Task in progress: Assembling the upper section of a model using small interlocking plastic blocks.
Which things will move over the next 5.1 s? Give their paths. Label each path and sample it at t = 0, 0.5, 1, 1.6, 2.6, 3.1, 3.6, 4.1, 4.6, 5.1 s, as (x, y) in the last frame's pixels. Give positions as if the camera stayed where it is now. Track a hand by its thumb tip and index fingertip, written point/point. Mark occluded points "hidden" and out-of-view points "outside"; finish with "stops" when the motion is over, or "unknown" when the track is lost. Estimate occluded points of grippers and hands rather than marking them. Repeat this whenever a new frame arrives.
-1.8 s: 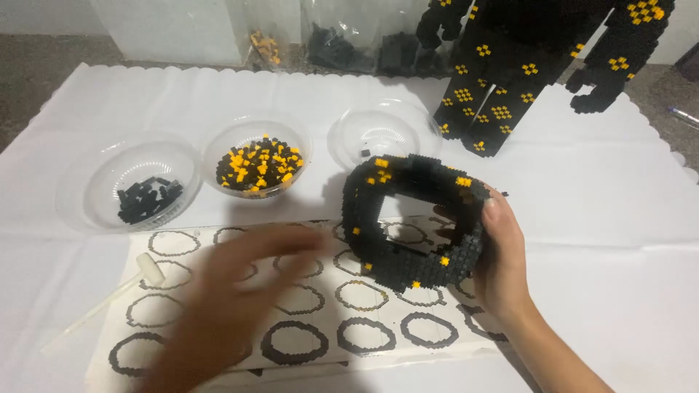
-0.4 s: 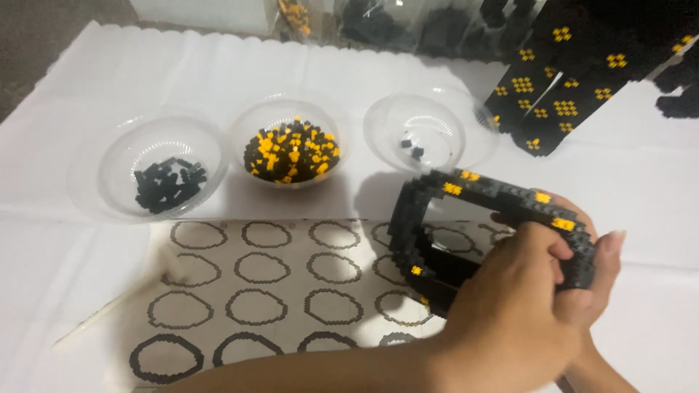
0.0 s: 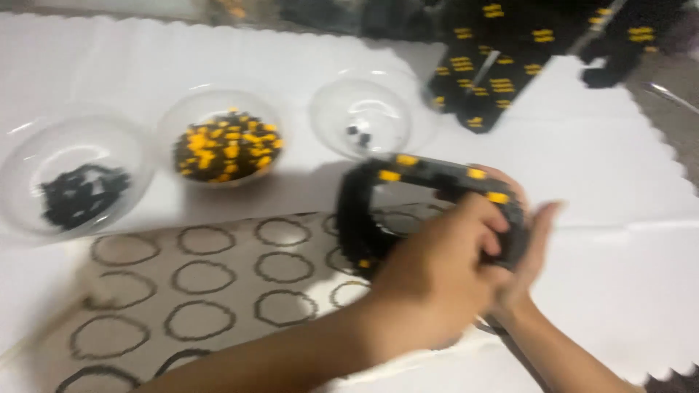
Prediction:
black and yellow ring-shaped block section: (431, 224) (442, 229) (445, 232) (441, 230) (446, 226) (437, 233) (442, 232) stops
left hand: (503, 276)/(500, 233) (495, 240)/(515, 236) (509, 268)/(523, 235) (514, 256)/(548, 202) (531, 260)/(511, 289) (527, 286)/(522, 302) (380, 113)/(425, 113) (111, 84)/(98, 84) (120, 184)/(127, 168) (121, 183)/(123, 174)
right hand: (558, 205)/(490, 179) (567, 195)/(487, 176) (564, 201)/(492, 177) (553, 193)/(493, 184) (470, 188)/(445, 182) (548, 198)/(489, 183) (561, 202)/(484, 178) stops

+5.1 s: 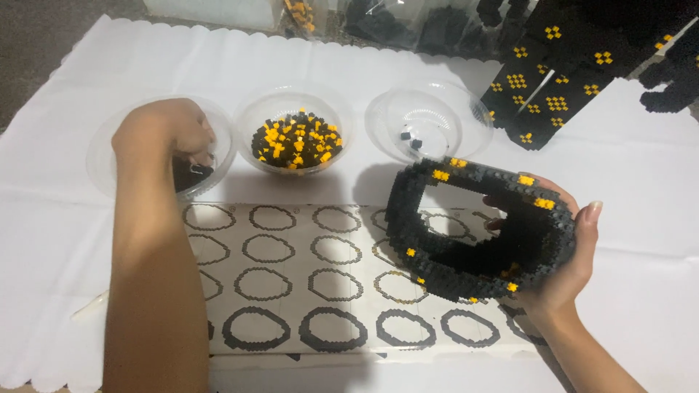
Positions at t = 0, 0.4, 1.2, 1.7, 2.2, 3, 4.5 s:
small black brick: hidden hidden hidden (399, 123) (401, 137) (421, 179) (420, 199)
left hand: (201, 163)/(202, 156) (185, 133)/(192, 116) (359, 120)/(387, 140) (368, 133)/(373, 140) (379, 143)/(392, 151) (405, 181)/(424, 197) (397, 199)/(406, 211)
right hand: (597, 205)/(529, 183) (595, 204)/(530, 183) (576, 215)/(530, 174) (585, 205)/(516, 168) (580, 231)/(512, 174) (577, 210)/(507, 171) (568, 207)/(512, 176)

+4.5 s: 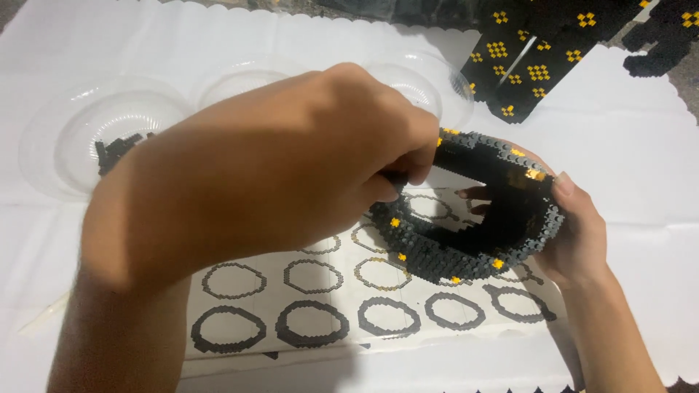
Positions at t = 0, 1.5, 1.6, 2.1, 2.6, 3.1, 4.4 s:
left hand: (370, 180)/(380, 193) (319, 177)/(338, 201) (320, 185)/(342, 202) (325, 191)/(342, 207) (360, 198)/(363, 216) (367, 211)/(393, 217) (508, 235)/(521, 242)

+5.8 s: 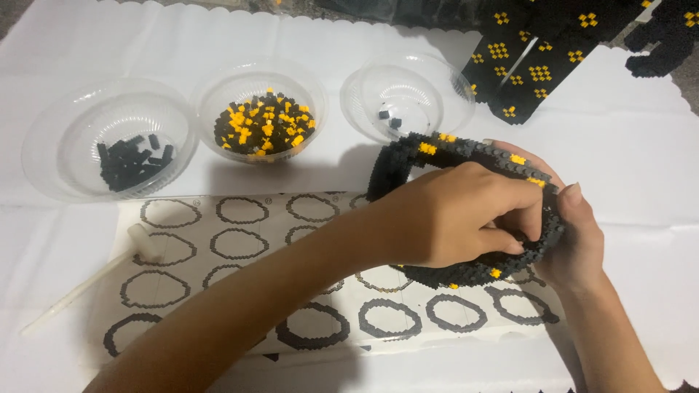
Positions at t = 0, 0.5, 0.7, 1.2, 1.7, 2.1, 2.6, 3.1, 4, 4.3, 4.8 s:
black and yellow ring-shaped block section: (464, 210) (466, 211) (466, 211) (466, 210) (461, 204) (432, 182) stops
small black block piece: hidden (436, 144) (346, 159) (335, 177) (326, 192) (319, 202) (319, 202) (319, 202) (319, 202) (319, 202) hidden
left hand: (516, 244)/(515, 245) (460, 159)/(452, 151) (353, 163)/(349, 166) (329, 203)/(332, 203) (358, 193)/(370, 154) (341, 182)/(343, 132) (366, 191)/(359, 130) (367, 196)/(357, 124) (351, 212)/(352, 127) (313, 168)/(325, 173) (321, 198)/(333, 191)
right hand: (568, 185)/(494, 152) (559, 191)/(495, 146) (560, 196)/(493, 147) (555, 197)/(489, 150) (560, 180)/(491, 136) (519, 152)/(459, 115) (537, 149)/(460, 114) (534, 157)/(481, 123) (537, 157)/(471, 120) stops

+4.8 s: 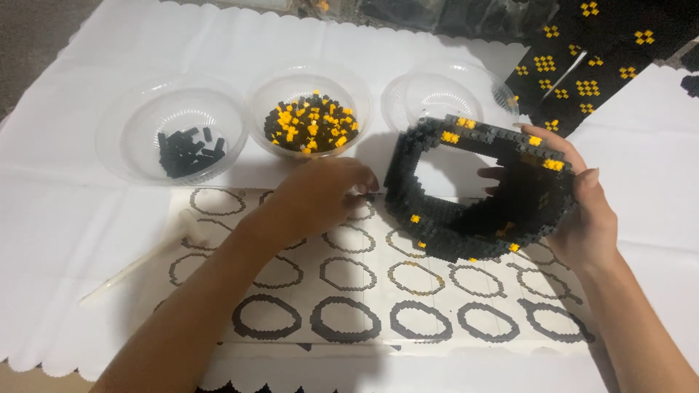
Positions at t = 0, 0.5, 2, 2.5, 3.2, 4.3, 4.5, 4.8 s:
small black brick: (369, 196) hidden (365, 158) (368, 161) (365, 152) stops
left hand: (362, 198)/(373, 192) (365, 188)/(374, 184) (378, 168)/(370, 155) (373, 170)/(374, 147) stops

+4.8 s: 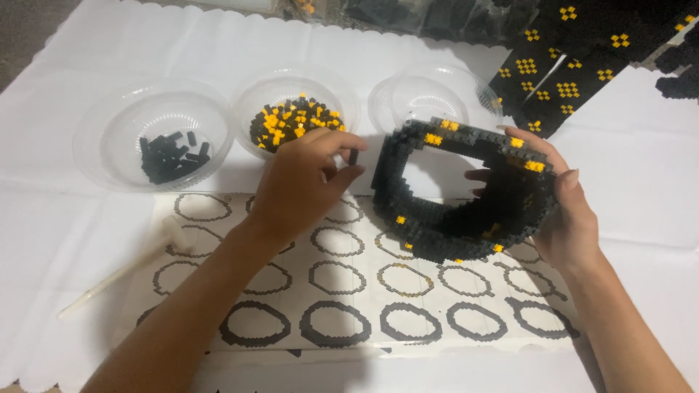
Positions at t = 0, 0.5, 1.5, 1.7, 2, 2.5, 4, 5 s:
black and yellow ring-shaped block section: (464, 190) (464, 189) (470, 187) (470, 186) (467, 186) (464, 186) (481, 188) (470, 188)
small black brick: (353, 157) (354, 167) (388, 204) (390, 208) hidden hidden hidden hidden
left hand: (360, 169)/(364, 149) (354, 176)/(367, 158) (393, 215)/(408, 200) (391, 215)/(404, 205) (391, 203)/(402, 201) (352, 160)/(370, 171) (557, 213)/(540, 212) (334, 157)/(338, 140)
right hand: (573, 171)/(504, 133) (581, 166)/(505, 131) (581, 159)/(505, 132) (583, 160)/(504, 133) (578, 164)/(502, 134) (563, 161)/(508, 128) (590, 187)/(533, 147) (539, 177)/(528, 142)

